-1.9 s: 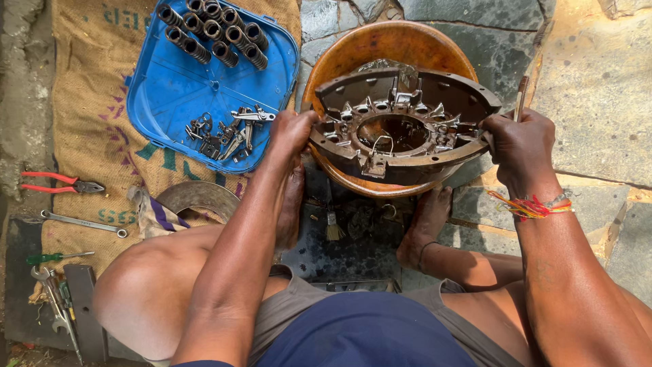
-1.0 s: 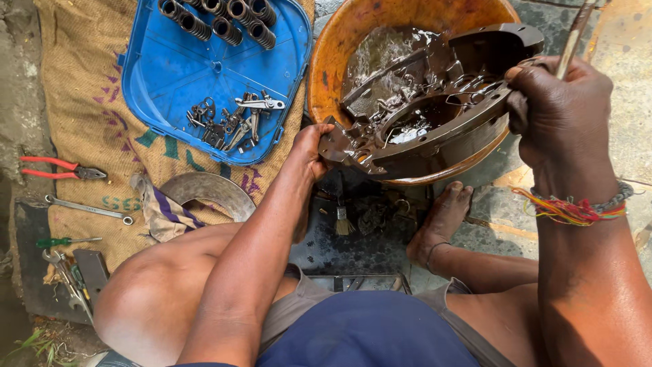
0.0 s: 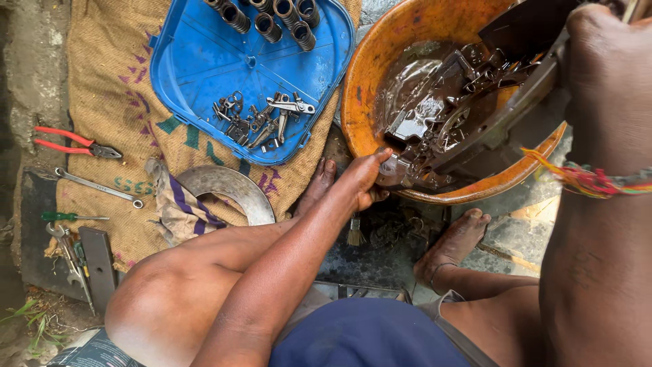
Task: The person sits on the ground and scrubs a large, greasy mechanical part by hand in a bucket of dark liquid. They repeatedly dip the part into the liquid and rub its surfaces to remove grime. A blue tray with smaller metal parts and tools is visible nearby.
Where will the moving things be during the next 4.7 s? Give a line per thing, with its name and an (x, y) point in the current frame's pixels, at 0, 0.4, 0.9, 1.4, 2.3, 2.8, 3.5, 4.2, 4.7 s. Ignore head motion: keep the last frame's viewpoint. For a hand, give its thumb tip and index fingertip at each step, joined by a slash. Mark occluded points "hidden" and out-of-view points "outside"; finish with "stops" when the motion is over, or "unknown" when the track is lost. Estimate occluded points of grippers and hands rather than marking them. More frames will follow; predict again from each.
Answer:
round greasy metal clutch cover: (484, 102) (487, 94) (517, 104) (452, 86) (507, 80) (479, 78) (463, 83) (498, 70) (511, 56)
pale cleaning toothbrush: (632, 10) (499, 55) (603, 87) (491, 129) (485, 102) (494, 97) (477, 134) hidden hidden
left hand: (388, 151)/(395, 164) (483, 87)/(463, 59) (548, 52)/(515, 43) outside/(434, 2) (500, 39)/(454, 55) outside (475, 6)/outside (481, 19)/(449, 31) (487, 27)/(472, 26)
right hand: (586, 29)/(580, 61) outside/(565, 6) (595, 72)/(580, 81) (468, 151)/(470, 151) (459, 103)/(451, 108) (459, 120)/(458, 114) (458, 145)/(487, 143) (410, 88)/(400, 84) (389, 63)/(381, 49)

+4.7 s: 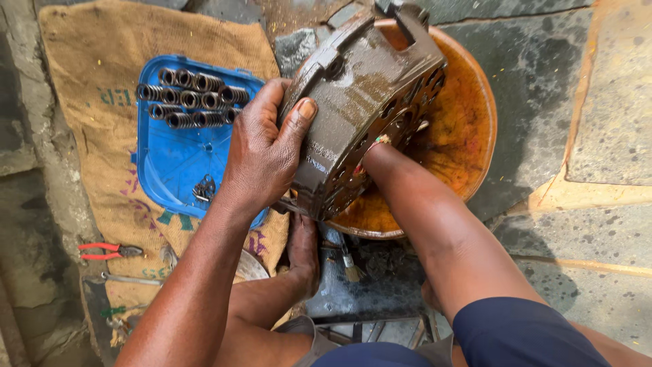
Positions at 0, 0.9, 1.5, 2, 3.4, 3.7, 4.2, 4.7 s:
round greasy metal clutch cover: (357, 112) (321, 189) (324, 186) (317, 194) (317, 176) (312, 170) (327, 167) (335, 167)
small oily brown rag: hidden hidden (308, 154) (382, 67) hidden (266, 164) (401, 48) (396, 49)
left hand: (313, 103)/(309, 99) (317, 142)/(330, 105) (289, 111)/(308, 101) (283, 136)/(302, 103) (179, 104)/(290, 84) (221, 99)/(296, 80) (305, 116)/(320, 97) (315, 148)/(309, 129)
right hand: (308, 112)/(297, 101) (311, 203)/(307, 180) (300, 150)/(310, 137) (394, 54)/(394, 57) (271, 207)/(231, 187) (285, 198)/(268, 165) (415, 70)/(394, 48) (413, 81)/(399, 40)

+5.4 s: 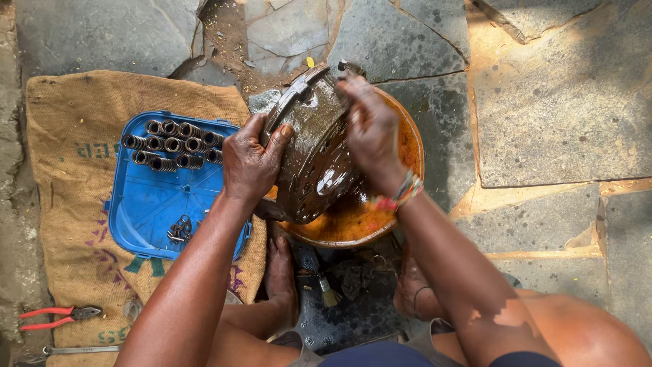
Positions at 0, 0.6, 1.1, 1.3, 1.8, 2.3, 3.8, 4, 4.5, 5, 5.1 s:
round greasy metal clutch cover: (314, 145) (322, 143) (332, 148) (332, 151) (346, 148) (354, 148) (356, 149) (345, 145) (340, 137) (324, 142) (324, 140)
small oily brown rag: (349, 73) (375, 81) hidden hidden hidden hidden (319, 113) (292, 127) (287, 111) hidden hidden
left hand: (290, 128)/(279, 131) (294, 134)/(283, 131) (308, 131)/(294, 131) (307, 132)/(296, 127) (322, 122)/(313, 107) (349, 118)/(329, 117) (316, 110)/(316, 97) (299, 123)/(296, 110) (296, 116)/(295, 103) (345, 125)/(312, 79) (343, 129)/(319, 85)
right hand: (359, 101)/(341, 84) (387, 97)/(383, 86) (387, 94)/(382, 85) (396, 89)/(394, 81) (399, 91)/(395, 78) (382, 80)/(382, 70) (375, 61)/(371, 72) (382, 62)/(377, 79) (367, 61)/(371, 80) (377, 62)/(375, 80) (384, 61)/(380, 81)

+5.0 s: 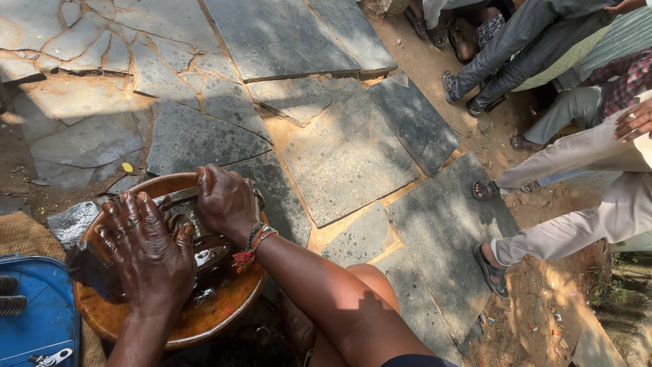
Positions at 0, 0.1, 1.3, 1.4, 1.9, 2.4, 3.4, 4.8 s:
round greasy metal clutch cover: (168, 250) (167, 249) (154, 241) (165, 236) (167, 238) (184, 237) stops
small oily brown rag: hidden hidden hidden hidden (85, 264) (125, 230) (122, 207) (103, 219)
left hand: (187, 227)/(138, 197) (186, 231)/(147, 199) (196, 223)/(191, 217) (182, 222)/(175, 217) (85, 270)/(86, 276) (137, 246)/(131, 232) (118, 228)/(113, 237) (107, 228)/(110, 229)
right hand: (200, 169)/(202, 184) (206, 167)/(207, 183) (194, 181)/(196, 185) (204, 177)/(208, 186) (211, 173)/(214, 180) (215, 177)/(218, 186) (213, 183)/(221, 199) (207, 181)/(218, 199)

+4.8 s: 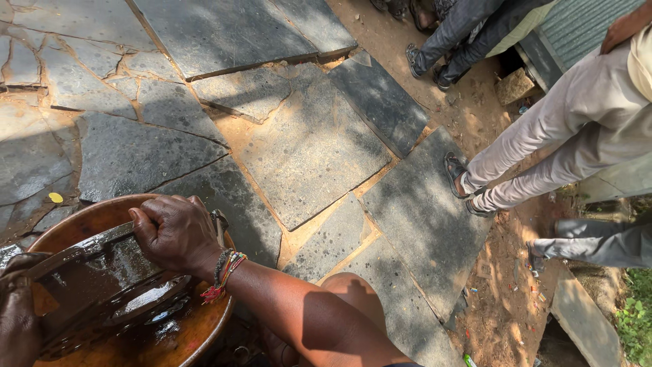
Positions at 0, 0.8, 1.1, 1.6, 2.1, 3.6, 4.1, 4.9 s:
round greasy metal clutch cover: (107, 285) (113, 277) (112, 284) (105, 287) (100, 289) (169, 260) (164, 263) (159, 262)
small oily brown rag: (22, 265) (63, 275) (72, 300) (18, 295) (15, 282) (98, 304) (45, 334) (44, 315)
left hand: (29, 275)/(35, 274) (65, 304)/(65, 301) (44, 331)/(47, 302) (31, 313)/(9, 283) (15, 285)/(14, 304) (96, 312)/(75, 295) (39, 330)/(34, 330) (53, 324)/(47, 321)
right hand: (134, 213)/(153, 231) (141, 205)/(147, 213) (143, 206)/(149, 214) (136, 215)/(149, 224) (137, 216)/(151, 227) (177, 188)/(200, 208) (175, 190)/(198, 210) (179, 191)/(200, 214)

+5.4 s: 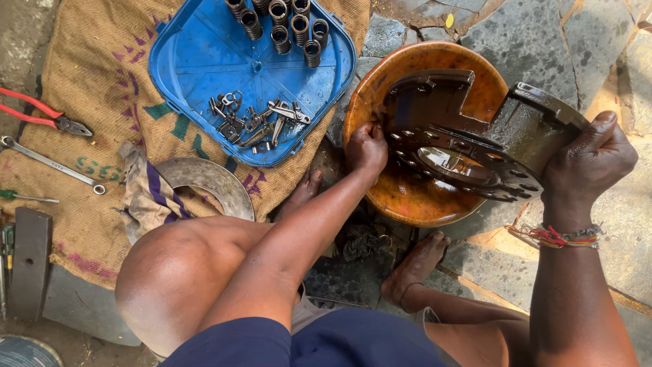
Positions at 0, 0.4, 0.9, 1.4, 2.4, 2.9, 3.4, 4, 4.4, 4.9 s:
round greasy metal clutch cover: (479, 138) (464, 140) (472, 135) (475, 140) (483, 151) (495, 136) (512, 123) (475, 126) (486, 122) (484, 122)
small oily brown rag: hidden hidden hidden (428, 191) (439, 195) (439, 195) (439, 195) (439, 195) (421, 196) (446, 181)
left hand: (380, 129)/(379, 135) (392, 175)/(391, 177) (383, 176)/(394, 167) (415, 201)/(420, 190) (485, 102)/(453, 94) (522, 108)/(498, 90) (537, 86)/(524, 68) (492, 71)/(468, 57) (495, 62)/(474, 50) (487, 59)/(468, 49)
right hand: (609, 120)/(580, 152) (583, 116)/(556, 141) (579, 111)/(560, 137) unknown

